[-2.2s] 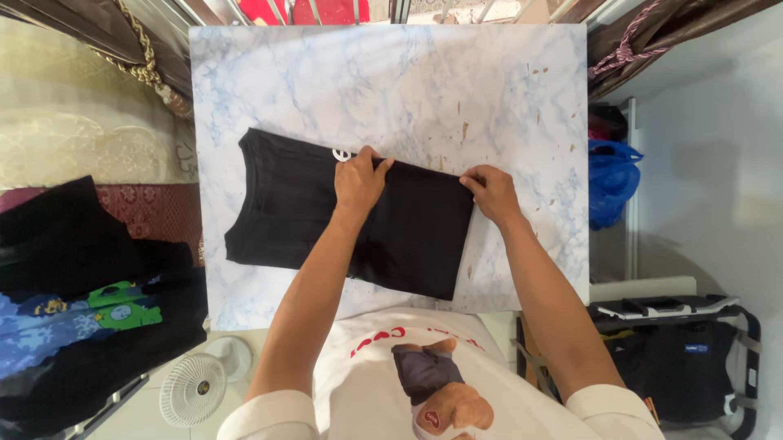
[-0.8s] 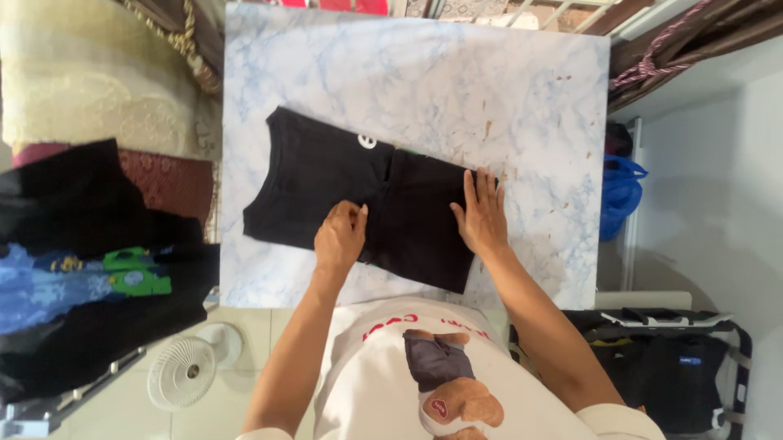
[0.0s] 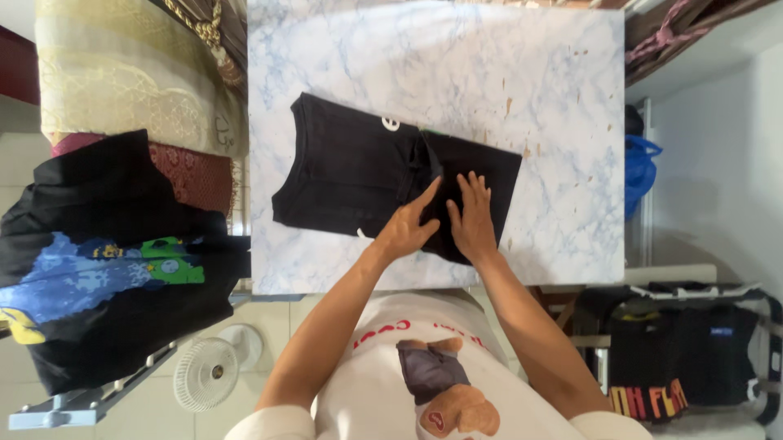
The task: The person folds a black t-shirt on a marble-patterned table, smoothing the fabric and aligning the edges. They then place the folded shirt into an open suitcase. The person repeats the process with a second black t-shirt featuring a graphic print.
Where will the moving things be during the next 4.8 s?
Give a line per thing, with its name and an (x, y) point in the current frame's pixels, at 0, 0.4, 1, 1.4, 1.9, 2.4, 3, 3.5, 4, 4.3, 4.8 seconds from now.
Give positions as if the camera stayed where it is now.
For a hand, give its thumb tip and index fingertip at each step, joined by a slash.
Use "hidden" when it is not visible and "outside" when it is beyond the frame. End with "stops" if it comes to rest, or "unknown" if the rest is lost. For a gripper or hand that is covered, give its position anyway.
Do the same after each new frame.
black Green Day t-shirt: (391, 183) (394, 181) (390, 188) (401, 181) (438, 157) (460, 162) (457, 165) (453, 159) stops
left hand: (435, 219)/(434, 173) (390, 211)/(380, 169) (442, 186)/(428, 150) (437, 189)/(414, 160) (469, 179)/(467, 140) (505, 269)/(497, 227) (451, 201)/(451, 178) (451, 182)/(446, 158) (463, 184)/(458, 180) (444, 171)/(438, 160) (459, 174)/(447, 159)
right hand: (450, 200)/(461, 175) (439, 211)/(454, 184) (459, 209)/(482, 185) (494, 187)/(509, 188) (497, 240)/(501, 238) (530, 248)/(534, 231) (495, 214)/(500, 197) (473, 179)/(473, 161) (473, 182)/(467, 162) (474, 171)/(480, 159) (504, 166)/(511, 155)

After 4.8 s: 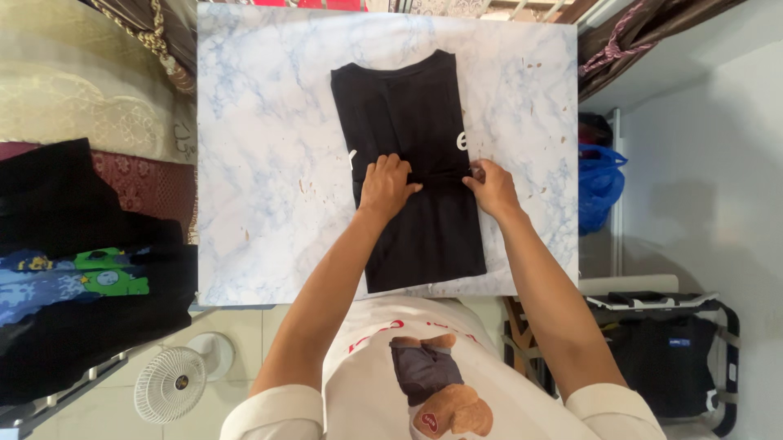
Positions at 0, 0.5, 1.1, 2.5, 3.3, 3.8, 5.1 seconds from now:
black Green Day t-shirt: (411, 174) (411, 175) (405, 178) (393, 193) (401, 184) stops
left hand: (418, 187)/(405, 173) (411, 179)/(406, 173) (367, 267)/(351, 256) (337, 258)/(324, 254) (353, 223)/(349, 226) (366, 203)/(349, 205) (340, 258)/(329, 253)
right hand: (465, 180)/(472, 168) (470, 178)/(480, 167) (472, 257)/(479, 251) (437, 263)/(451, 246) (408, 217)/(420, 194) (403, 200)/(416, 200) (440, 281)/(449, 287)

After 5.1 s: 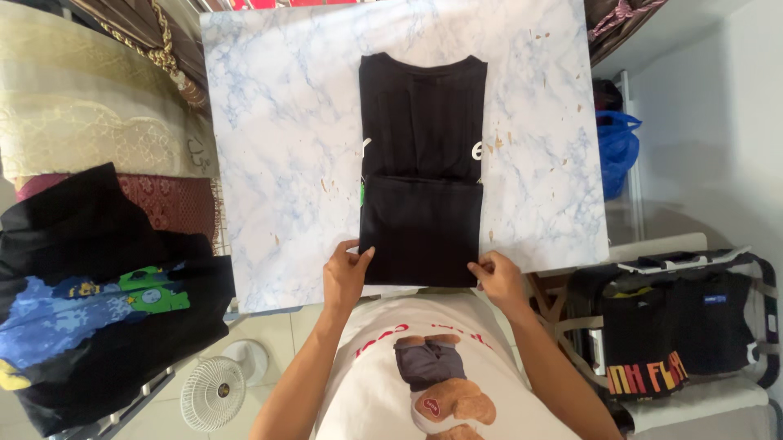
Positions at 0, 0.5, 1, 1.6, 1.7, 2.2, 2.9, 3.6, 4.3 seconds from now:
left hand: (370, 251)/(358, 247) (364, 250)/(357, 255) (382, 210)/(355, 190) (409, 234)/(411, 221) (393, 205)/(392, 192) (374, 223)/(356, 216) (431, 208)/(432, 178) (471, 239)/(484, 211) (407, 291)/(415, 251)
right hand: (470, 263)/(478, 269) (474, 269)/(477, 269) (475, 256)/(490, 242) (439, 230)/(439, 204) (439, 214)/(444, 194) (475, 180)/(481, 170) (476, 200)/(473, 185) (480, 260)/(493, 242) (472, 286)/(464, 269)

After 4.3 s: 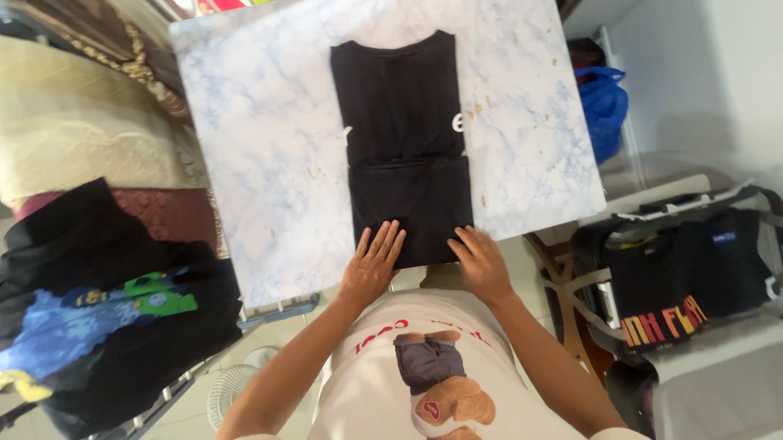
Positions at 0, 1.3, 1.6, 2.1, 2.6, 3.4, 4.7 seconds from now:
black Green Day t-shirt: (405, 153) (405, 162) (403, 161) (400, 163) stops
left hand: (400, 270)/(402, 229) (353, 112)/(339, 135) (351, 141)/(344, 158) (351, 170)/(344, 182) (350, 175)/(343, 192) (379, 160)/(351, 137) (383, 199)/(353, 172)
right hand: (463, 257)/(453, 241) (453, 104)/(456, 109) (456, 144)/(464, 146) (453, 158)/(460, 162) (451, 162)/(462, 166) (416, 153)/(428, 120) (429, 191)/(435, 154)

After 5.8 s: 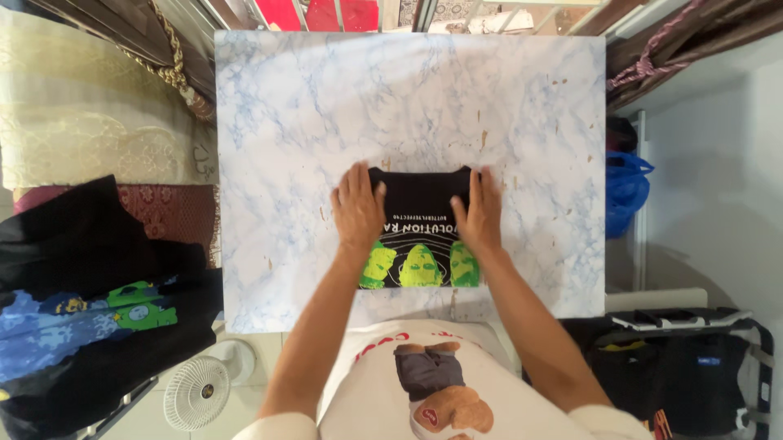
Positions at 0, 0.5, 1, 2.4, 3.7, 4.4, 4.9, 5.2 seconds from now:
black Green Day t-shirt: (420, 229) (420, 219) (419, 156) (422, 241) (418, 250) (400, 276) (369, 276) (353, 289)
left hand: (385, 183)/(364, 161) (371, 176)/(362, 158) (356, 215)/(363, 215) (425, 271)/(418, 268) (408, 254)/(380, 224) (406, 294)/(391, 258) (367, 308)/(348, 271) (344, 281)/(327, 249)
right hand: (457, 194)/(475, 166) (482, 173)/(488, 156) (494, 210)/(492, 201) (436, 271)/(448, 254) (458, 251)/(468, 222) (432, 281)/(432, 259) (379, 328)/(400, 302) (363, 288)/(373, 259)

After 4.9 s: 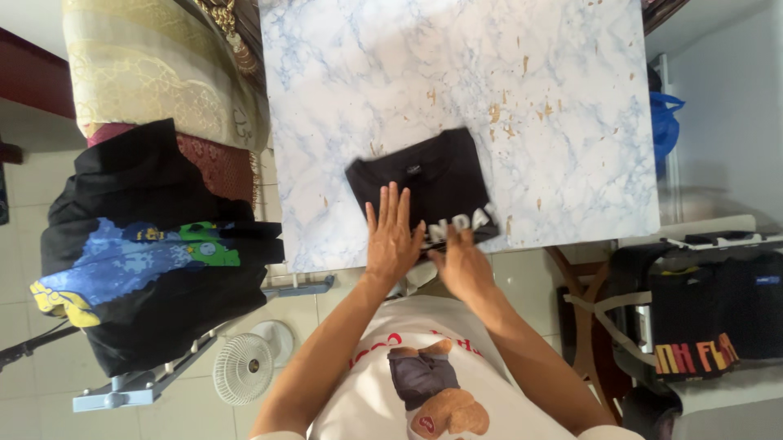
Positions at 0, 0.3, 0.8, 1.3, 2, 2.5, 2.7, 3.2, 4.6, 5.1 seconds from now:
black Green Day t-shirt: (421, 196) (408, 206) (409, 201) (408, 203) (408, 191) (406, 185) (409, 185) (416, 184) (660, 363) (608, 386)
left hand: (422, 224)/(403, 188) (398, 200)/(383, 169) (391, 197)/(373, 165) (376, 189)/(361, 156) (381, 169)/(363, 142) (410, 210)/(391, 175) (390, 212)/(365, 180) (369, 193)/(349, 196) (622, 346)/(607, 324) (568, 364)/(563, 352)
right hand: (432, 246)/(450, 223) (418, 205)/(426, 174) (431, 186)/(449, 156) (438, 180)/(450, 150) (426, 161)/(439, 128) (417, 211)/(424, 181) (426, 215)/(437, 182) (462, 207)/(483, 189) (702, 404)/(700, 396) (652, 431)/(645, 427)

